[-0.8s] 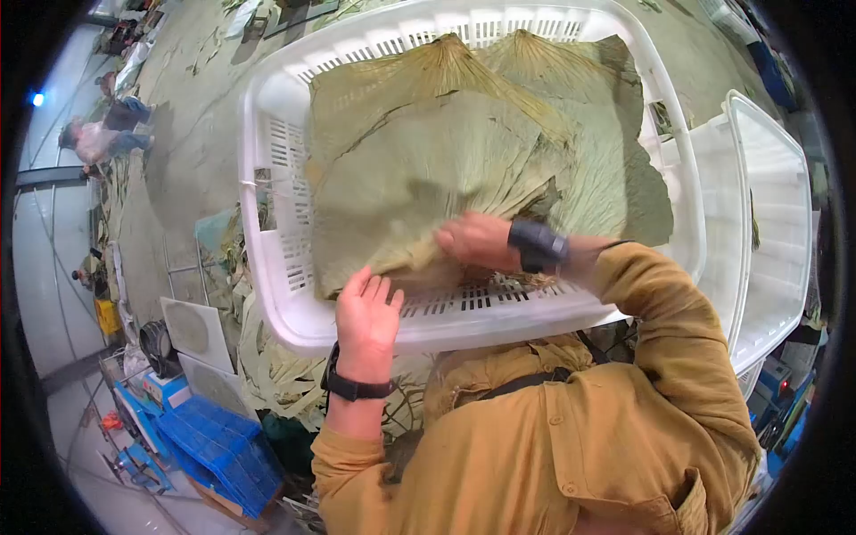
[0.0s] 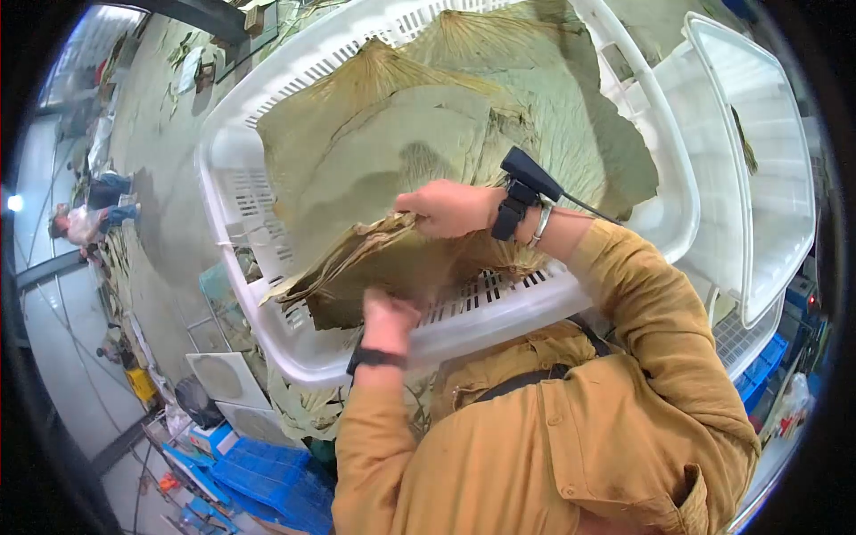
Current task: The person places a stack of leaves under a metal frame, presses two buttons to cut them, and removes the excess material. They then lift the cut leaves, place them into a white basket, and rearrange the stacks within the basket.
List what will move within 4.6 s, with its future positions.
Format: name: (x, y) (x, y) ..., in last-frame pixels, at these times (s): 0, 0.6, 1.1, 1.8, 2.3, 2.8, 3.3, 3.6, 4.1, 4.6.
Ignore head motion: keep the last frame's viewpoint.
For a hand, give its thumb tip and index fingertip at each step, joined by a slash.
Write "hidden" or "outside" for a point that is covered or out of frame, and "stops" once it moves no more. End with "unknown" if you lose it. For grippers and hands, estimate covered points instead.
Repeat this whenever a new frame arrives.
stack of fan-shaped dried lotus leaves: (381, 251) (375, 217) (376, 231) (402, 246) (397, 285) (469, 246) hidden hidden hidden outside
left hand: (369, 267)/(393, 256) (359, 261)/(369, 247) (366, 265)/(378, 248) (342, 286)/(375, 256) (374, 295)/(391, 264) (417, 333)/(415, 304) (759, 419)/(782, 385) unknown
right hand: (423, 226)/(402, 213) (439, 270)/(402, 248) (418, 283)/(416, 266) (438, 300)/(414, 276) (452, 292)/(429, 265) (527, 425)/(533, 415) unknown

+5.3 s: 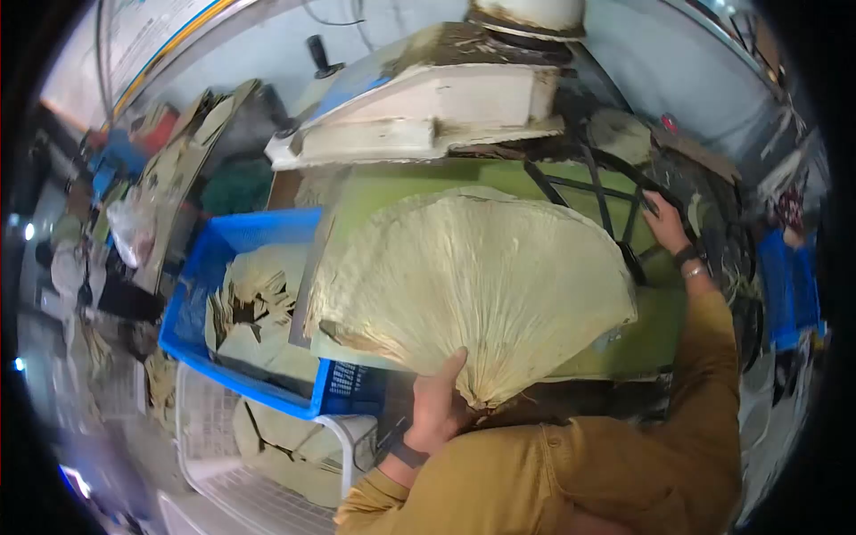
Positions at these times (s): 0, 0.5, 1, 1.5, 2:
stack of fan-shaped dried lotus leaves: (471, 284) (499, 272) (485, 274) (484, 268) (558, 274)
black fan-shaped metal cutting frame: (602, 207) (624, 212) (494, 252) (494, 258) (555, 256)
left hand: (462, 357)/(454, 341) (497, 327)/(493, 319) (493, 322)/(501, 328) (491, 359)/(497, 361) (407, 294)/(390, 249)
right hand: (646, 212)/(647, 192) (689, 222)/(685, 200) (547, 230)/(540, 211) (541, 242)/(534, 219) (659, 262)/(652, 238)

